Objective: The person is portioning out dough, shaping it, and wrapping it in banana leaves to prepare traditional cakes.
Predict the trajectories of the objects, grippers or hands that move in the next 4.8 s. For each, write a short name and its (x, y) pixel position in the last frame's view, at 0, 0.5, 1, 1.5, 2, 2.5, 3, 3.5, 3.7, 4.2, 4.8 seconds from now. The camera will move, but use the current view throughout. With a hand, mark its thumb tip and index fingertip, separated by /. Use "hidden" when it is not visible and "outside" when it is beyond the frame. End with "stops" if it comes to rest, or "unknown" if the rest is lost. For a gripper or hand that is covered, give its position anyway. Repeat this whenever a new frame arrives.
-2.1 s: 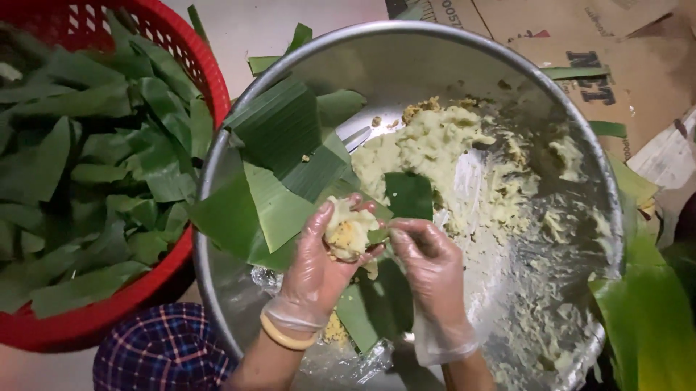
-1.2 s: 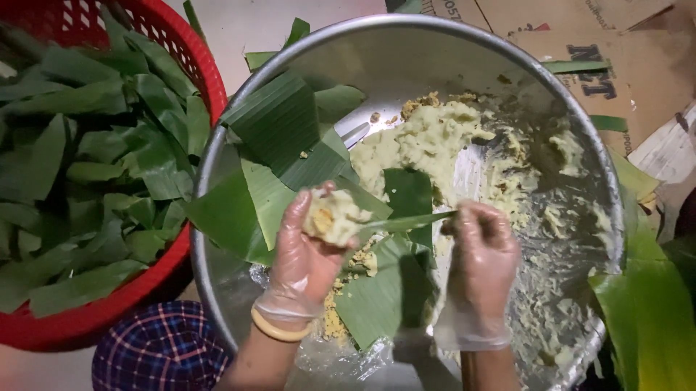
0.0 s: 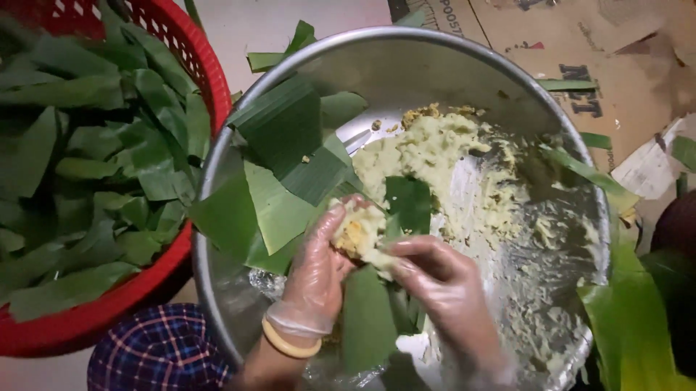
pale dough ball with yellow filling: (358, 231) (347, 236) (369, 232) (384, 282) (373, 253) (352, 233) (363, 245) (360, 244) (368, 249) (347, 253) (357, 232)
square banana leaf piece: (369, 315) (369, 315) (369, 315) (411, 232) (428, 281) (410, 233) stops
left hand: (335, 212)/(355, 196) (332, 202)/(351, 197) (388, 250)/(388, 215) (394, 293)/(420, 256) (394, 260)/(388, 195) (336, 201)/(359, 190) (359, 234)/(375, 206) (351, 230)/(364, 205) (369, 241)/(378, 214) (345, 240)/(347, 220) (350, 227)/(357, 187)
right hand: (395, 270)/(393, 253) (424, 238)/(428, 222) (388, 250)/(390, 227) (434, 232)/(433, 210) (414, 252)/(415, 236) (467, 229)/(479, 207) (348, 254)/(351, 218) (366, 270)/(366, 223) (375, 261)/(371, 227) (357, 265)/(362, 237) (425, 239)/(451, 186)

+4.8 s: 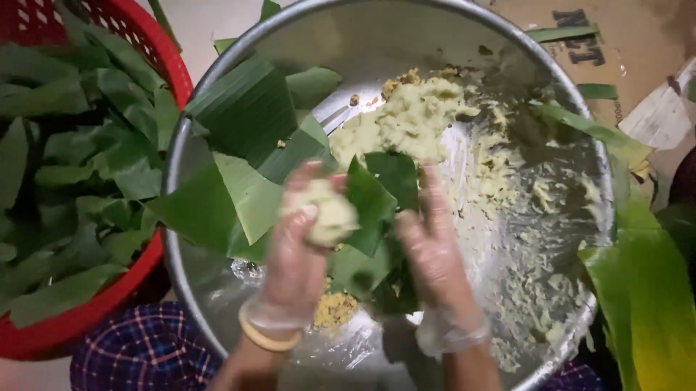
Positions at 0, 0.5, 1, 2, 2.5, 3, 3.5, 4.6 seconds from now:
pale dough ball with yellow filling: (325, 214) (422, 215) (419, 217) (348, 210) (328, 223) (321, 225) (360, 244) hidden
square banana leaf piece: (368, 223) (381, 237) (381, 239) (333, 207) (338, 203) (342, 232) (355, 266) (326, 230)
left hand: (317, 210)/(322, 167) (364, 218)/(361, 219) (375, 225)/(362, 221) (321, 217)/(341, 216) (309, 204)/(341, 201) (295, 185)/(318, 186) (343, 203)/(360, 246) (327, 212)/(331, 216)
right hand: (400, 216)/(430, 156) (441, 192)/(431, 180) (415, 215)/(424, 180) (347, 231)/(351, 184) (326, 241)/(325, 197) (362, 227)/(360, 210) (373, 240)/(370, 227) (344, 270)/(331, 214)

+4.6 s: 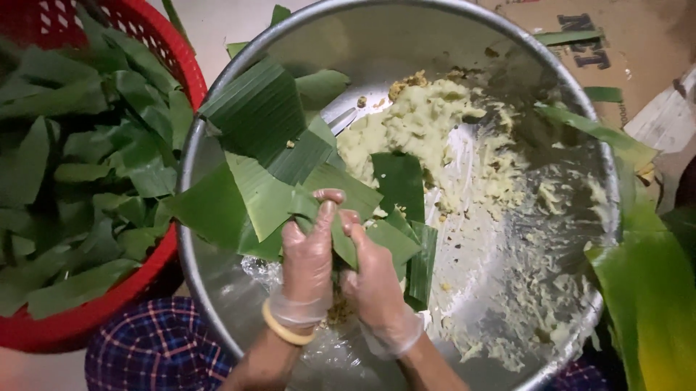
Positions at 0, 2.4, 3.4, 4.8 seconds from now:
left hand: (336, 210)/(340, 215) (362, 254)/(376, 236) (357, 226)/(368, 210) (353, 232)/(364, 219)
right hand: (351, 268)/(339, 212) (432, 154)/(454, 98) (494, 238)/(480, 242) (476, 229)/(467, 223)

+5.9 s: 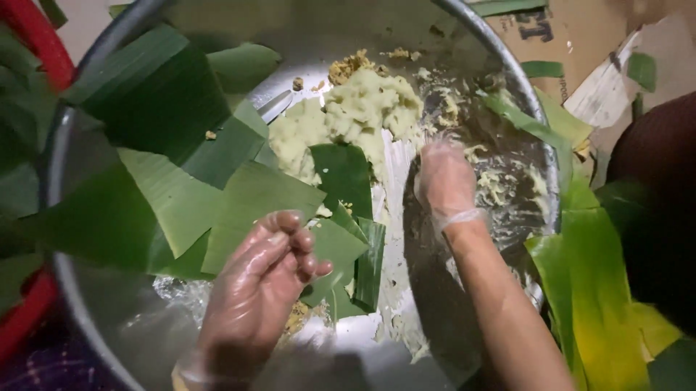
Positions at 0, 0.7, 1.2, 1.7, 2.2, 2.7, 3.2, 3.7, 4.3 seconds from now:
pale dough ball with yellow filling: hidden (364, 329) (288, 317) (284, 291) (292, 267) (145, 261) (226, 252) (226, 255) (281, 278)
left hand: (282, 238)/(298, 223) (286, 272)/(320, 246) (300, 275)/(321, 247) (284, 270)/(297, 238) (294, 272)/(304, 247) (144, 229)/(173, 220) (170, 239)/(226, 216) (226, 238)/(232, 205) (256, 264)/(301, 243)
right hand: (439, 162)/(433, 162) (370, 270)/(362, 290) (293, 287)/(288, 285) (292, 307)/(279, 285) (308, 292)/(314, 240) (427, 227)/(419, 213) (255, 348)/(250, 342) (284, 364)/(267, 358) (287, 284)/(284, 266)

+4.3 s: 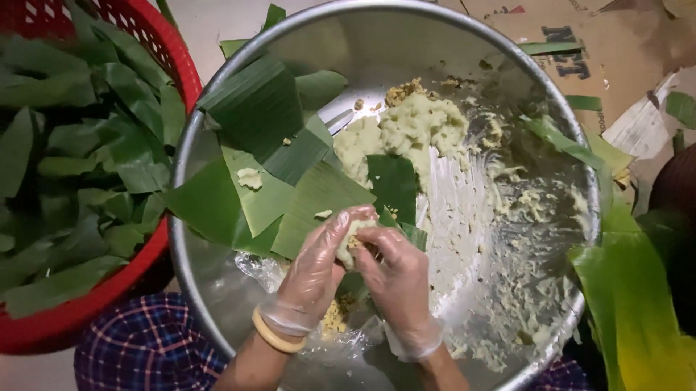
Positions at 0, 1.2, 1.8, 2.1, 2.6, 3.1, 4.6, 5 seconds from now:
pale dough ball with yellow filling: (355, 240) (369, 233) (359, 236) (361, 253) (349, 243) (328, 223) (347, 233) (368, 237)
left hand: (343, 218)/(373, 213) (359, 229)/(375, 196) (345, 221)/(363, 194) (362, 236)/(370, 200) (342, 236)/(340, 193) (331, 224)/(322, 189) (354, 240)/(362, 225) (370, 228)/(380, 195)
right hand: (356, 250)/(355, 234) (362, 253)/(374, 202) (345, 248)/(348, 211) (359, 257)/(354, 222) (355, 242)/(355, 198) (335, 255)/(350, 212) (359, 242)/(377, 189) (371, 235)/(356, 215)

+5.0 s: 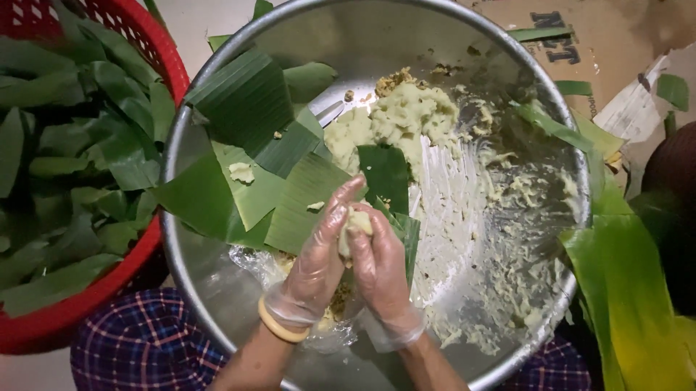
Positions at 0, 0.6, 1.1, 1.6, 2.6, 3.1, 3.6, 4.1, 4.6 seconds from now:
pale dough ball with yellow filling: (355, 229) (352, 231) (347, 219) stops
right hand: (358, 226)/(344, 208) (358, 223)/(345, 208) (343, 233)/(337, 213) (339, 235)/(335, 211) (337, 234)/(329, 216) stops

